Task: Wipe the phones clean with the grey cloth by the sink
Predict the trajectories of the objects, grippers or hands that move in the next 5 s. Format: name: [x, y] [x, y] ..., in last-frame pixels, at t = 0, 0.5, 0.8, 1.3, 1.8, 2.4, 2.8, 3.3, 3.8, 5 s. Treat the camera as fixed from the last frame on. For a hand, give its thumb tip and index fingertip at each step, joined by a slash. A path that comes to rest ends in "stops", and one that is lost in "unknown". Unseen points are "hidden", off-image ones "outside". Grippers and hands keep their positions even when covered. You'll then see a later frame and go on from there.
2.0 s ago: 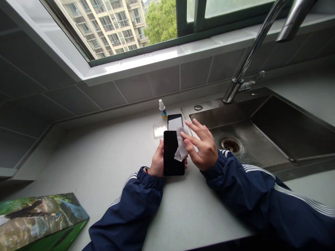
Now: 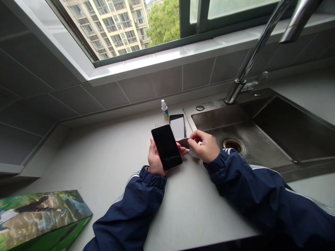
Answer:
black smartphone with light frame: [166, 147] [172, 150] [170, 149] [176, 153] [170, 149] [173, 151] [175, 153] [172, 150] [174, 152] [177, 156]
grey cleaning cloth: [188, 146] [181, 145] [168, 151] [177, 139] [166, 157] [178, 140] [175, 143] [172, 150] [182, 138] [182, 140]
left hand: [153, 139]/[175, 139] [158, 138]/[176, 136] [157, 138]/[178, 138] [166, 141]/[176, 135] [160, 140]/[176, 139] [165, 139]/[179, 138] [167, 140]/[177, 136] [164, 139]/[179, 138] [168, 140]/[183, 139] [170, 141]/[181, 140]
right hand: [189, 140]/[190, 142] [182, 153]/[181, 152] [175, 172]/[169, 167] [175, 159]/[172, 138] [173, 179]/[166, 172] [180, 153]/[173, 142] [175, 162]/[169, 144] [176, 165]/[167, 158] [179, 151]/[176, 136] [182, 148]/[177, 138]

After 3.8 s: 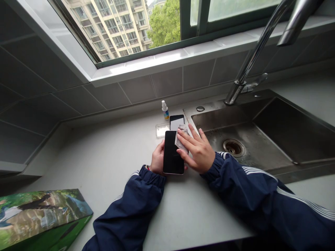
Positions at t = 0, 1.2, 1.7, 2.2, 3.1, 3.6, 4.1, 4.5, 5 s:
black smartphone with light frame: [174, 152] [177, 156] [175, 155] [178, 159] [176, 155] [178, 157] stops
left hand: [167, 140]/[182, 140] [170, 141]/[181, 140] [169, 140]/[187, 147] [171, 143]/[181, 138] [168, 141]/[181, 139] [170, 142]/[183, 140] [171, 143]/[181, 139] stops
right hand: [179, 152]/[175, 137] [181, 148]/[177, 138] [186, 144]/[180, 139] [175, 158]/[171, 140] [179, 151]/[176, 138] [180, 149]/[176, 138] [178, 152]/[174, 136] stops

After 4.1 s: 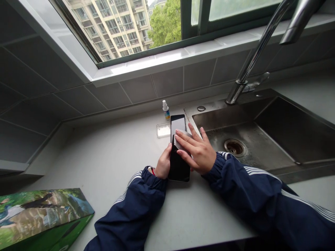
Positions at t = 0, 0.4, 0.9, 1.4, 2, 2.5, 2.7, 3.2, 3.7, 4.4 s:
black smartphone with light frame: [180, 158] [179, 158] [179, 159] [178, 160] [171, 152] [168, 150] [170, 150] [177, 154] [175, 153] [170, 150]
grey cleaning cloth: [180, 140] [179, 140] [178, 139] [175, 143] [168, 157] [167, 158] [168, 158] [174, 145] [172, 147] [167, 159]
left hand: [171, 143]/[182, 139] [173, 144]/[181, 138] [164, 140]/[183, 137] [163, 141]/[182, 136] [152, 140]/[177, 139] [155, 140]/[176, 141] [156, 140]/[178, 141] [168, 141]/[183, 138] [166, 140]/[181, 136] [161, 140]/[178, 140]
right hand: [179, 151]/[174, 136] [178, 153]/[173, 138] [179, 152]/[173, 139] [176, 157]/[170, 143] [173, 182]/[163, 170] [172, 184]/[162, 173] [171, 177]/[163, 171] [177, 157]/[168, 146] [174, 166]/[166, 148] [172, 177]/[162, 167]

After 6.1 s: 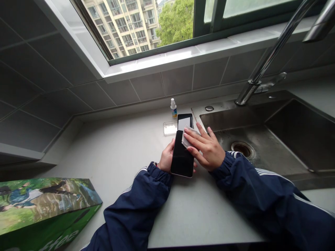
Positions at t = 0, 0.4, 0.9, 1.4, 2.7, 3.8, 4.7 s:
black smartphone with light frame: [183, 154] [178, 148] [182, 152] [182, 151] [178, 149] stops
grey cleaning cloth: [188, 138] [183, 146] [190, 135] [188, 139] [183, 150] stops
left hand: [175, 139]/[197, 150] [171, 138]/[184, 134] [174, 138]/[191, 144] [172, 139]/[190, 141] [165, 137]/[184, 134] stops
right hand: [190, 147]/[184, 135] [187, 165]/[180, 161] [192, 144]/[185, 134] [192, 147]/[183, 142] [189, 161]/[180, 161] [189, 163]/[184, 166] [189, 160]/[183, 165]

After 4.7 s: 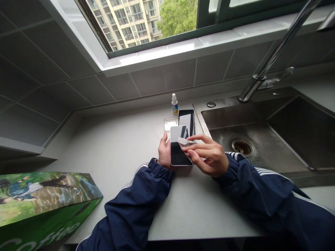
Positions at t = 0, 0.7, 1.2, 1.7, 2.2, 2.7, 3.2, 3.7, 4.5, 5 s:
black smartphone with light frame: [181, 146] [179, 145] [177, 143] [177, 143] [178, 144] [180, 145] [185, 149] [185, 149] [185, 150] [190, 155]
grey cleaning cloth: [186, 144] [186, 149] [189, 145] [202, 139] [190, 143] [190, 136] [199, 134] [182, 158] [199, 144] [198, 142]
left hand: [167, 133]/[186, 130] [165, 133]/[184, 128] [163, 132]/[182, 128] [160, 132]/[182, 131] [160, 133]/[180, 127] [164, 133]/[182, 127] [171, 133]/[192, 135] unknown
right hand: [191, 156]/[184, 161] [192, 151]/[186, 156] [187, 147]/[193, 142] [198, 135]/[205, 133] [192, 146]/[187, 145] [193, 144]/[186, 137] [198, 136]/[193, 128] [187, 166]/[183, 165] [199, 134]/[196, 130] [197, 140]/[190, 130]

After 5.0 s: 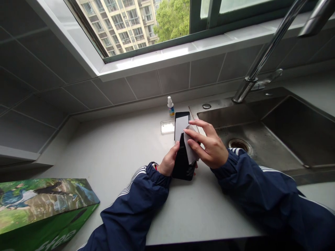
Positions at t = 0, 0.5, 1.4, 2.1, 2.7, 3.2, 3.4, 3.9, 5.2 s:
black smartphone with light frame: [185, 156] [185, 157] [186, 159] [183, 156] [180, 156] [177, 155] [176, 153] [172, 148] [176, 149]
grey cleaning cloth: [192, 144] [192, 148] [192, 150] [194, 148] [190, 146] [182, 151] [180, 154] [175, 167] [175, 179]
left hand: [179, 141]/[198, 153] [179, 142]/[198, 156] [182, 144]/[198, 153] [174, 139]/[193, 150] [173, 138]/[192, 144] [172, 138]/[184, 136] [171, 137]/[181, 133] [168, 138]/[176, 136] [173, 139]/[179, 142]
right hand: [191, 141]/[184, 132] [192, 137]/[189, 135] [190, 140]/[185, 135] [191, 136]/[189, 133] [192, 134]/[191, 131] [183, 150]/[184, 134] [180, 155]/[180, 136] [179, 160]/[173, 152] [179, 176]/[172, 171]

